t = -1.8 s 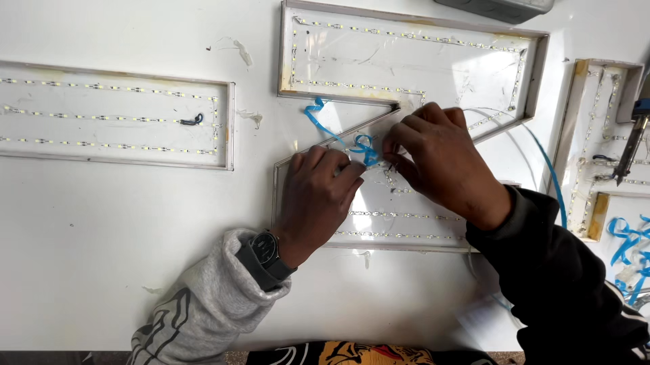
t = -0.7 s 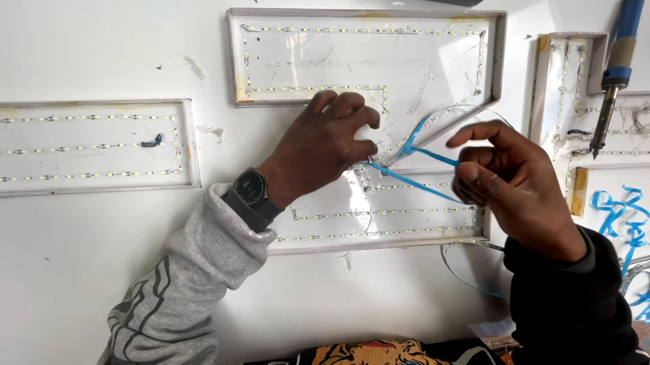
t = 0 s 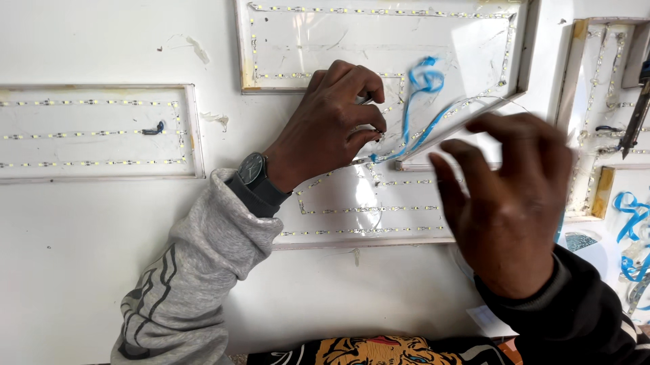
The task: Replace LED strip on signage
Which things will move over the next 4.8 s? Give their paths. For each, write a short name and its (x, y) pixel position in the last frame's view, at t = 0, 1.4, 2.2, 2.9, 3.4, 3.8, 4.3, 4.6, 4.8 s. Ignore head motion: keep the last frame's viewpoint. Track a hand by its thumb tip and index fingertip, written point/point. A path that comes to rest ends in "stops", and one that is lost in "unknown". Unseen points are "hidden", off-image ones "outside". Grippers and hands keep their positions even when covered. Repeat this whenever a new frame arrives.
white LED strip: (391, 152) (389, 131) (389, 129) (394, 129) (423, 115) (417, 116) (406, 122) (411, 118) (391, 131)
blue adhesive backing ribbon: (424, 83) (424, 83) (424, 83) (424, 83) (447, 83) (460, 78) (453, 177) (411, 184) (411, 184)
left hand: (375, 131)/(374, 135) (370, 130)/(370, 133) (366, 122)/(367, 132) (376, 132)/(373, 128) (374, 139)/(372, 139) (377, 132)/(384, 124) (376, 127)/(378, 129) (357, 116)/(376, 131) (349, 164)/(366, 161)
right hand: (433, 144)/(451, 145) (404, 128)/(415, 125) (403, 123)/(426, 124) (402, 125)/(428, 126) (450, 106)/(473, 101) (415, 134)/(438, 116) (467, 252)/(449, 247) (416, 149)/(437, 91) (405, 133)/(417, 115)

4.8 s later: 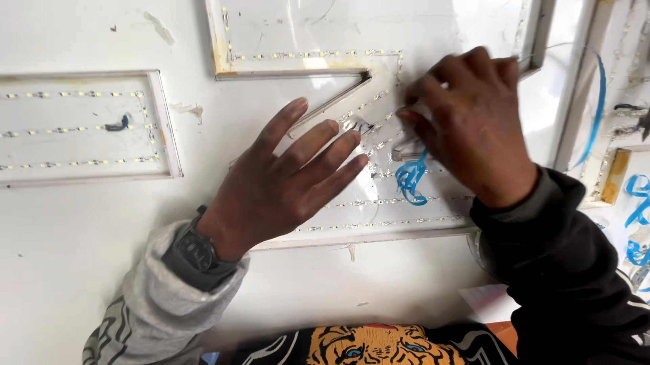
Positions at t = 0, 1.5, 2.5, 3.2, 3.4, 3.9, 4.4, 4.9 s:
white LED strip: (388, 117) (452, 76) (460, 58) (463, 48) (468, 41) (491, 66) (471, 61) (449, 57)
blue adhesive backing ribbon: (410, 179) (440, 148) (441, 137) (453, 118) (453, 112) (632, 49) (649, 50) (649, 50)
left hand: (341, 158)/(360, 155) (407, 174)/(422, 115) (420, 163)/(443, 92) (427, 169)/(452, 87) (427, 168)/(453, 87) (426, 168)/(447, 90) (424, 166)/(444, 94) (422, 177)/(436, 95)
right hand: (404, 115)/(418, 96) (477, 61)/(489, 62) (487, 35)/(499, 40) (487, 6)/(488, 12) outside outside (483, 68)/(500, 11) (471, 30)/(475, 22)

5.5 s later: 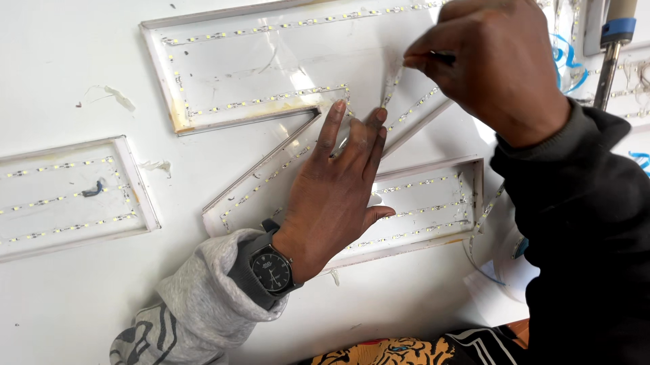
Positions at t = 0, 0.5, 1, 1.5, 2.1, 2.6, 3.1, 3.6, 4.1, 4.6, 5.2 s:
white LED strip: (392, 85) (386, 84) (389, 79) (392, 57) (387, 59) (396, 50) (396, 33) (419, 26) (469, 44) outside (416, 17)
blue adhesive backing ribbon: (566, 61) (566, 61) (566, 61) (566, 61) (566, 61) (566, 61) (530, 80) (495, 99) (515, 51) stops
left hand: (391, 212)/(384, 122) (400, 217)/(387, 120) (393, 209)/(390, 116) (397, 177)/(394, 94) (388, 171)/(392, 87) (389, 139)/(386, 84) (366, 125)/(390, 78) outside (450, 26)/(469, 17) outside (413, 11)/(427, 16)
right hand: (406, 62)/(412, 56) (396, 51)/(409, 48) (400, 46)/(405, 47) (407, 25)/(395, 25) (406, 26)/(416, 31) (393, 34)/(408, 28) (402, 6)/outside outside (556, 282)/(590, 276) (397, 112)/(408, 89) (394, 33)/(395, 29)

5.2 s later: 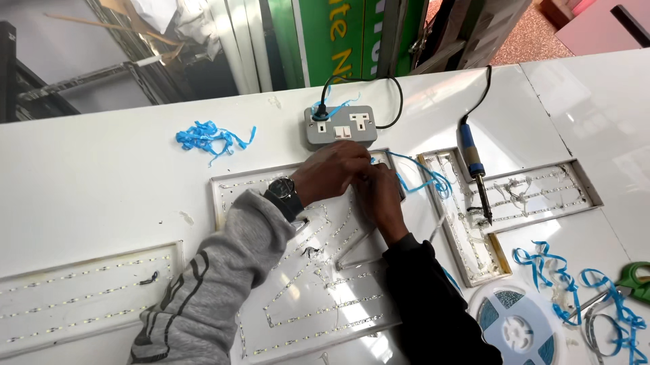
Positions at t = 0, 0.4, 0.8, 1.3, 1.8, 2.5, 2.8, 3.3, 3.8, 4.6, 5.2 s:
white LED strip: (366, 170) (361, 172) (355, 181) (355, 182) (351, 185) (351, 187) (350, 184) (349, 187) (349, 188) (339, 187) (334, 190)
left hand: (360, 167)/(368, 169) (348, 167)/(350, 171) (349, 173)/(344, 174) (345, 180)/(341, 180) (340, 182)/(340, 185) (339, 176)/(339, 181) (340, 178)/(339, 181) (341, 182)/(341, 186) (337, 183)/(336, 190) (312, 187)/(319, 188) (300, 199)/(316, 193)
right hand: (357, 180)/(358, 178) (362, 180)/(360, 180) (359, 186)/(362, 183) (358, 183)/(359, 179) (360, 187)/(355, 187) (366, 198)/(355, 192) (366, 199)/(352, 189) (372, 200)/(352, 188) (371, 199)/(353, 186) (370, 200)/(353, 192) (366, 206)/(355, 193)

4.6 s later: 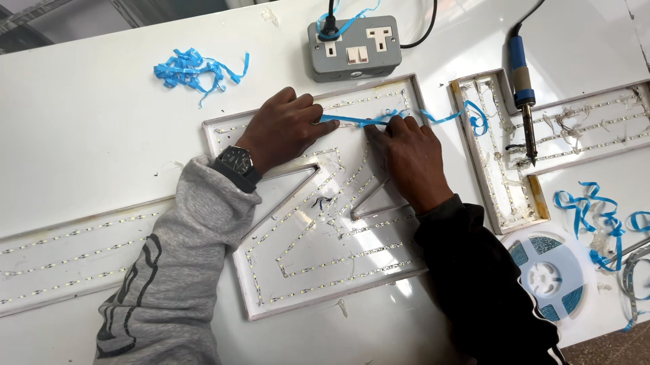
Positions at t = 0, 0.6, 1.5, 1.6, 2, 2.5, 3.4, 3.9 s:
white LED strip: (352, 125) (346, 128) (339, 121) (337, 120) (340, 123) (343, 127) (342, 115) (367, 137)
blue adhesive backing ribbon: (452, 117) (452, 117) (448, 111) (448, 110) (422, 133) (267, 186) (144, 201) (188, 198)
left hand: (320, 125)/(329, 126) (307, 140)/(325, 132) (311, 139)/(325, 128) (309, 140)/(324, 127) (306, 140)/(316, 126) (273, 166)/(283, 142) (80, 217)/(100, 228) (371, 298)/(379, 273)
right hand: (390, 138)/(369, 129) (385, 146)/(371, 131) (353, 114)/(356, 109) (349, 113)/(354, 107) (274, 130)/(265, 121) (209, 299)/(196, 284) (366, 140)/(371, 117) (540, 317)/(548, 308)

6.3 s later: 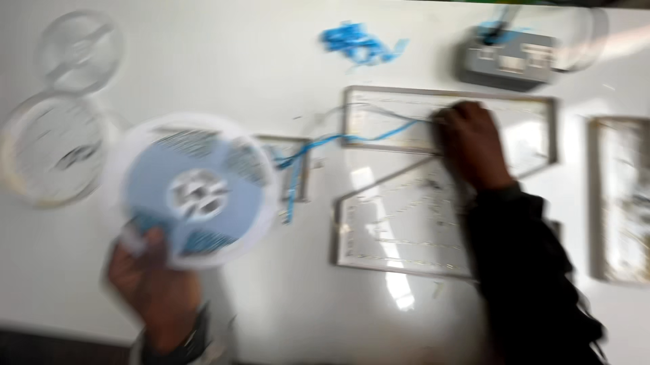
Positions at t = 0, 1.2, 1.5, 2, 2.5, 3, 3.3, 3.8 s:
white LED strip: (381, 112) (426, 124) (433, 121) (423, 119) (397, 116) (380, 115) (358, 116) (323, 115)
blue adhesive backing ribbon: (297, 162) (297, 162) (297, 162) (297, 162) (295, 160) (286, 161) (275, 160) (266, 160)
white and blue LED reel: (196, 193) (228, 272) stops
left hand: (155, 234)/(151, 229) (410, 132)/(417, 95) (439, 127)/(433, 106) (411, 111)/(402, 124) (348, 105)/(339, 116) (326, 106)/(311, 121) (305, 110)/(290, 125) (261, 108)/(251, 122)
right hand: (439, 125)/(435, 117) (442, 126)/(439, 121) (444, 127)/(443, 122) (440, 128)/(437, 123) (439, 128)/(436, 123) (441, 124)/(428, 117) (429, 128)/(408, 117) (412, 132)/(391, 119)

